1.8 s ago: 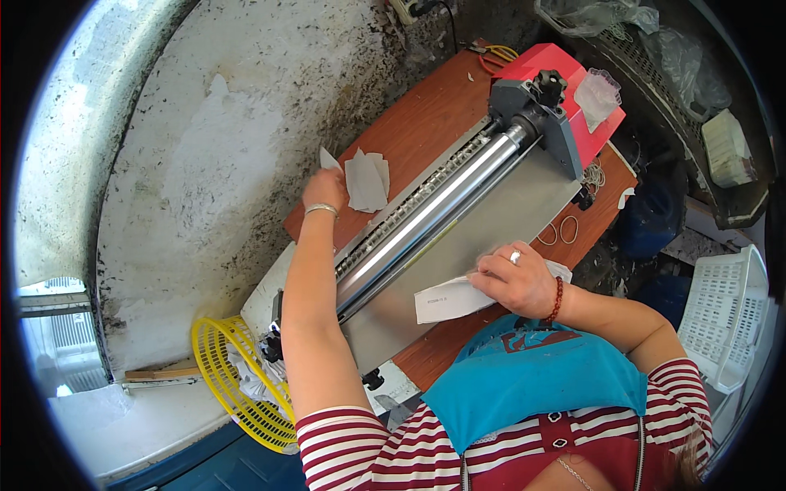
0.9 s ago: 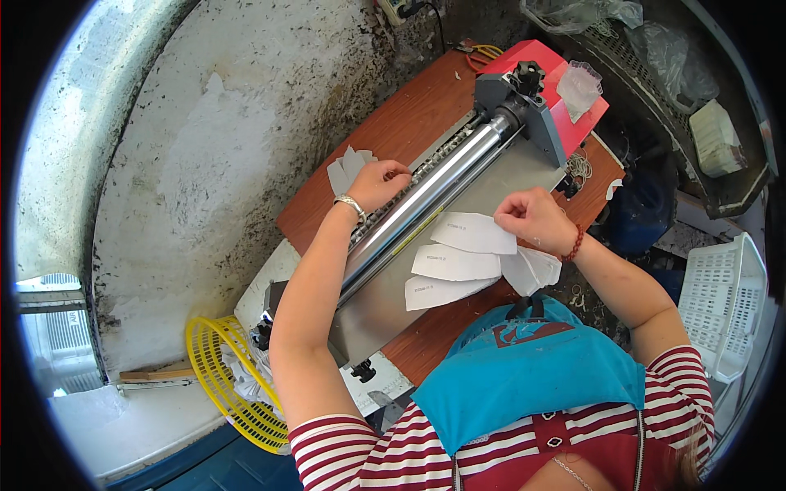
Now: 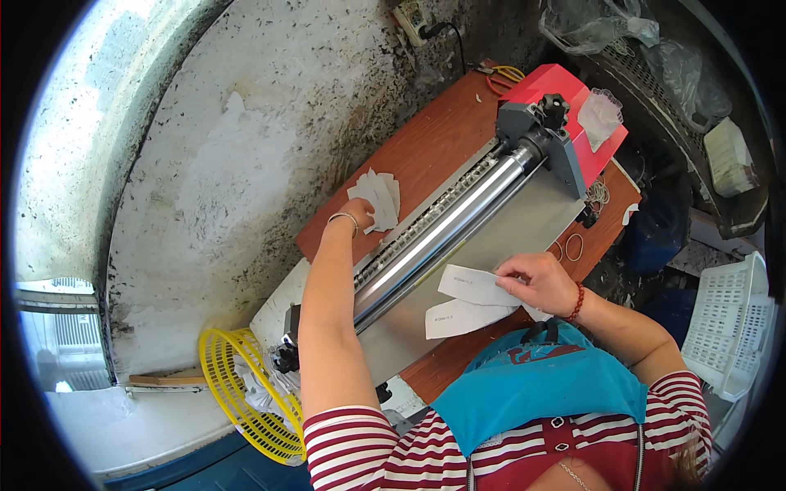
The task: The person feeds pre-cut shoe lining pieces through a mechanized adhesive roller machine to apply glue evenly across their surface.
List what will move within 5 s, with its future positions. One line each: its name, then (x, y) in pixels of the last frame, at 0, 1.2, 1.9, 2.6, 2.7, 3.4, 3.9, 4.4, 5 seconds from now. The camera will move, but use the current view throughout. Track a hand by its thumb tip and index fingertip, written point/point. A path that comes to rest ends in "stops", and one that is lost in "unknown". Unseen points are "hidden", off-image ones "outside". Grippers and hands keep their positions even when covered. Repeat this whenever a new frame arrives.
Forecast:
white lining piece: (478, 286) (370, 195) hidden hidden hidden hidden hidden hidden hidden
white lining piece: (467, 318) (476, 288) (425, 192) (372, 194) (375, 183) hidden hidden hidden hidden
white lining piece: hidden (469, 315) (467, 308) (489, 275) (496, 263) (369, 163) (375, 196) (371, 187) hidden
white lining piece: hidden hidden hidden (473, 310) (473, 310) (468, 312) (487, 267) (484, 265) (495, 223)
left hand: (363, 203)/(362, 197) (370, 216)/(369, 204) (406, 190)/(407, 184) (378, 208)/(377, 200) (398, 200)/(398, 195) (361, 175)/(358, 171) (374, 208)/(369, 193) (420, 196)/(419, 184) (443, 195)/(440, 188)
right hand: (505, 280)/(506, 276) (509, 282)/(509, 279) (493, 306)/(489, 290) (510, 268)/(513, 266) (514, 251)/(517, 250) (490, 301)/(491, 294) (510, 263)/(514, 261) (517, 286)/(514, 271) (519, 245)/(517, 240)

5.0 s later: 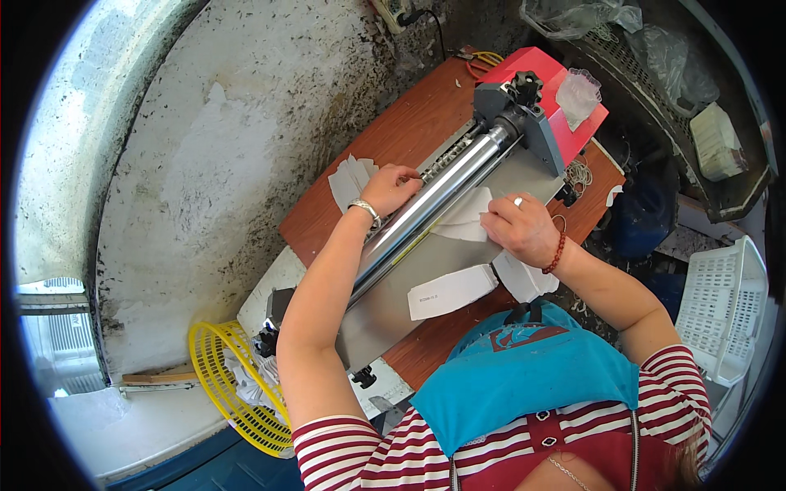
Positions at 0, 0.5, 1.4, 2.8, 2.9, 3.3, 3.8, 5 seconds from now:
white lining piece: (468, 206) (406, 155) (356, 179) hidden hidden hidden hidden hidden
white lining piece: (463, 230) (415, 175) (472, 241) (354, 179) (354, 177) (351, 176) hidden hidden
white lining piece: (452, 292) (452, 292) (452, 292) (442, 284) (448, 268) (464, 220) (359, 153) (356, 185)
white lining piece: hidden hidden hidden hidden (449, 292) (449, 292) (448, 296) (324, 158)
left hand: (416, 182)/(414, 176) (398, 163)/(398, 153) (359, 195)/(364, 190) (364, 204)/(369, 198) (361, 198)/(366, 191) (417, 183)/(415, 183) (348, 159)/(346, 151) (338, 173)/(334, 168)
right hand: (494, 227)/(492, 223) (463, 197)/(463, 186) (497, 244)/(495, 237) (473, 274)/(474, 270) (481, 268)/(483, 264) (484, 225)/(486, 216) (475, 281)/(469, 273) (474, 274)/(475, 270)

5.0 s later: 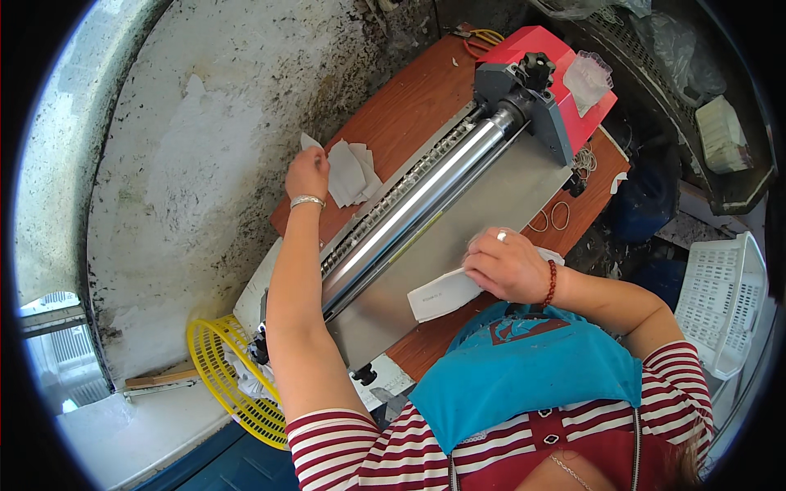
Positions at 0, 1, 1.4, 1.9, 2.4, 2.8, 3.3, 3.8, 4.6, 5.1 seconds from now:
white lining piece: (311, 146) (342, 178) hidden hidden hidden hidden hidden hidden hidden hidden
white lining piece: (448, 293) (329, 140) (344, 158) hidden hidden hidden hidden hidden hidden hidden
white lining piece: hidden (448, 294) (474, 230) (405, 160) (382, 156) (361, 156) (359, 155) (313, 142) (338, 167) (338, 173)
white lining piece: hidden hidden hidden hidden hidden (398, 165) (422, 131) (492, 209) (481, 222) (476, 203)
left hand: (326, 161)/(322, 156) (323, 155)/(319, 147) (369, 175)/(366, 175) (390, 163)/(389, 154) (379, 150)/(381, 132) (368, 155)/(369, 126) (359, 157)/(363, 141) (308, 145)/(308, 140) (346, 193)/(347, 186) (419, 165)/(414, 164)
right hand: (476, 269)/(477, 266) (475, 273)/(474, 266) (500, 217)/(503, 218) (488, 214)/(487, 208) (405, 154)/(404, 140) (389, 150)/(388, 142) (425, 111)/(421, 113) (513, 208)/(509, 204) (504, 223)/(498, 204) (507, 230)/(495, 220)

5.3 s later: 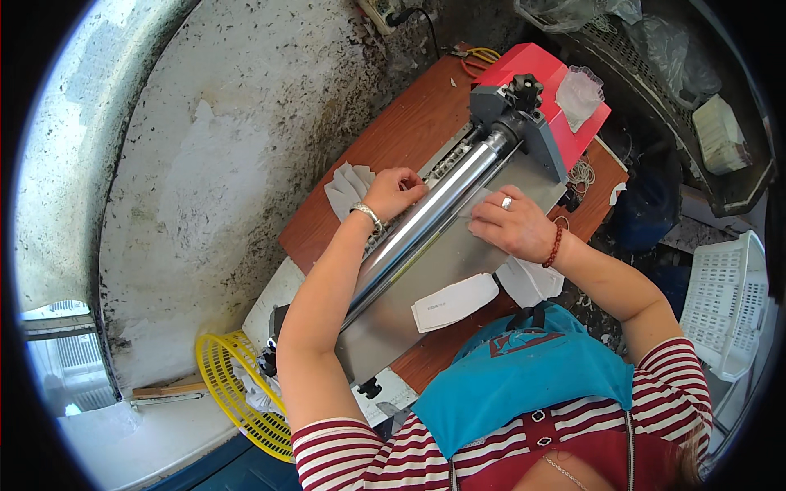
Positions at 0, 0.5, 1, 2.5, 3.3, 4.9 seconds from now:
white lining piece: (475, 204) (324, 156) (350, 186) (347, 187) hidden hidden
white lining piece: (454, 302) (450, 304) (449, 304) (475, 249) (335, 165) hidden
white lining piece: hidden hidden hidden (453, 303) (445, 291) (345, 187)
stack of white lining pieces: (529, 281) (529, 281) (529, 281) (529, 281) (529, 281) (515, 297)
left hand: (422, 186)/(418, 185) (320, 171)/(317, 170) (358, 196)/(357, 188) (414, 195)/(413, 191) (338, 186)/(336, 177) (353, 210)/(352, 196)
right hand: (490, 236)/(479, 228) (475, 295)/(469, 278) (472, 291)/(466, 276) (490, 232)/(490, 230) (473, 281)/(477, 275) (533, 302)/(530, 285)

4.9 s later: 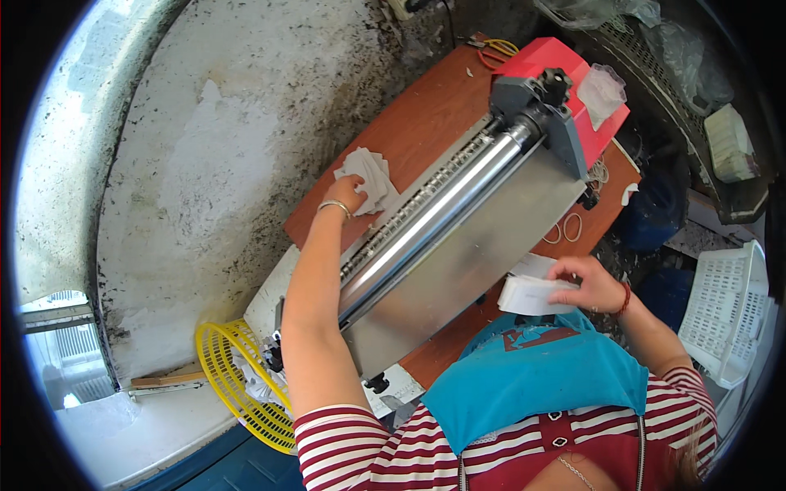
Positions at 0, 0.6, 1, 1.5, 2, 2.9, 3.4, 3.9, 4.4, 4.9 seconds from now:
stack of white lining pieces: (536, 295) (465, 287) stops
white lining piece: hidden (462, 282) (489, 230) (386, 141) (358, 162) hidden hidden hidden hidden hidden
white lining piece: hidden hidden (468, 283) (462, 285) (491, 245) (412, 161) (364, 170) (360, 170) hidden hidden
white lining piece: hidden hidden hidden hidden (465, 284) (465, 284) (464, 283) (489, 241) (419, 170) (360, 167)
left hand: (365, 198)/(363, 183) (386, 177)/(385, 163) (434, 178)/(437, 173) (368, 150)/(366, 140) (390, 177)/(390, 169) (386, 156)/(386, 150) (364, 192)/(364, 176) (433, 183)/(435, 180) (401, 165)/(404, 157) (365, 187)/(365, 172)
right hand: (549, 300)/(548, 283) (483, 279)/(482, 271) (498, 216)/(502, 212) (492, 280)/(492, 271) (517, 242)/(518, 239) (492, 278)/(489, 267) (491, 278)/(490, 269) (515, 238)/(513, 235) (494, 277)/(492, 265) (497, 299)/(490, 283)

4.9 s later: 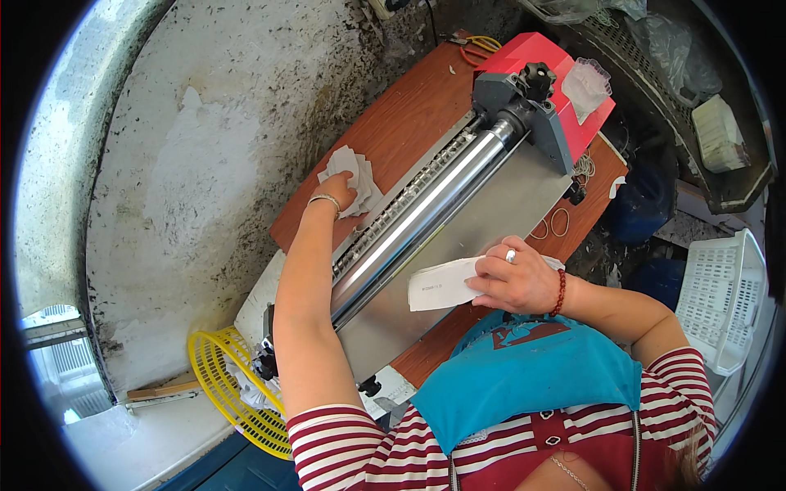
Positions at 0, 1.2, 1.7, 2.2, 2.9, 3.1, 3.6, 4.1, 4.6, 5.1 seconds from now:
white lining piece: (450, 284) (349, 142) (345, 162) hidden hidden hidden hidden hidden hidden hidden
white lining piece: hidden (451, 282) (473, 241) (396, 163) (343, 172) (343, 172) (343, 172) (343, 172) hidden hidden
white lining piece: hidden hidden (456, 283) (450, 282) (468, 230) (469, 229) (472, 234) (425, 164) (342, 181) (341, 173)
white lining piece: hidden hidden hidden hidden hidden hidden (471, 251) (469, 229) (473, 230) (425, 180)
left hand: (349, 190)/(348, 174) (342, 160)/(341, 152) (376, 179)/(373, 172) (374, 163)/(374, 155) (407, 180)/(406, 177) (412, 190)/(410, 185) (408, 187)/(412, 181) (408, 169)/(408, 164) (338, 202)/(335, 190) (415, 181)/(413, 177)
right hand: (484, 298)/(476, 282) (488, 298)/(483, 286) (505, 258)/(501, 251) (486, 296)/(484, 284) (505, 242)/(503, 235) (503, 240)/(503, 235) (504, 236)/(508, 236) (502, 233)/(505, 227) (508, 241)/(503, 232) (487, 244)/(486, 232)

